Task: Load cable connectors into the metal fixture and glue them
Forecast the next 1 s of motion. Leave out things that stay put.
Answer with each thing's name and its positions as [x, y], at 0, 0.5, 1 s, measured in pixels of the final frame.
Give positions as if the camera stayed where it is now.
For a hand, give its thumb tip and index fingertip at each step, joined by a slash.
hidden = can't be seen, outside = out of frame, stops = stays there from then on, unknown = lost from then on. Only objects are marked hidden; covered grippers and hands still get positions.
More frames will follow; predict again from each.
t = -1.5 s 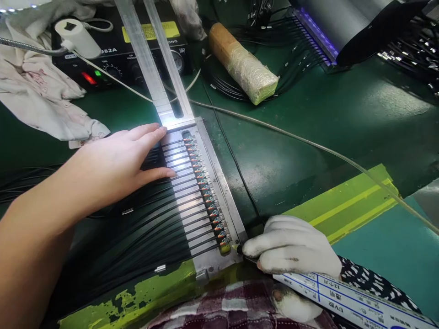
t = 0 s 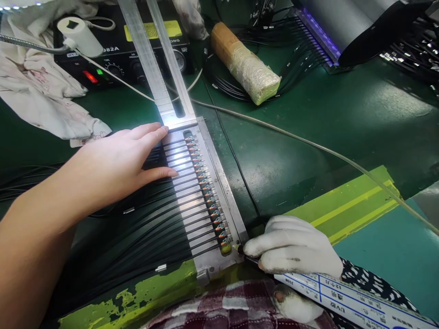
right hand: [276, 315]/[260, 275] [271, 312]/[260, 274] [266, 307]/[261, 275]

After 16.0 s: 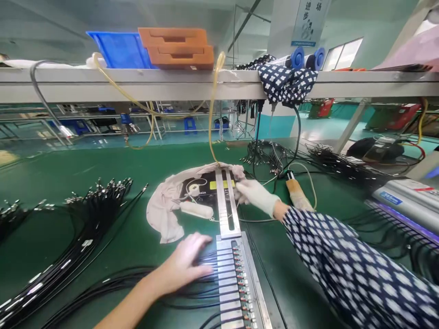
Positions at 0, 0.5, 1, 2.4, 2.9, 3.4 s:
bundle of black cables with connectors: [123, 279] [149, 288] [144, 290] [142, 280] [126, 292] [126, 292]
bundle of black cables with connectors: [209, 321] [209, 321] [209, 321] [209, 321] outside outside
left hand: [209, 269]/[210, 246] [168, 294]/[162, 295] [157, 298]/[160, 297] [161, 277]/[145, 290] unknown
right hand: [232, 186]/[234, 192] [249, 236]/[248, 241] [250, 237]/[246, 241] [248, 240]/[245, 240] stops

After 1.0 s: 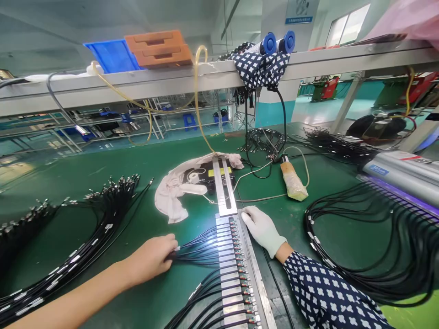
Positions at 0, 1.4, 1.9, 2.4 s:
bundle of black cables with connectors: [158, 258] [154, 247] [142, 253] [142, 253]
bundle of black cables with connectors: [192, 306] [192, 306] [187, 303] [179, 299]
left hand: [168, 261]/[170, 260] [170, 245]/[158, 256] unknown

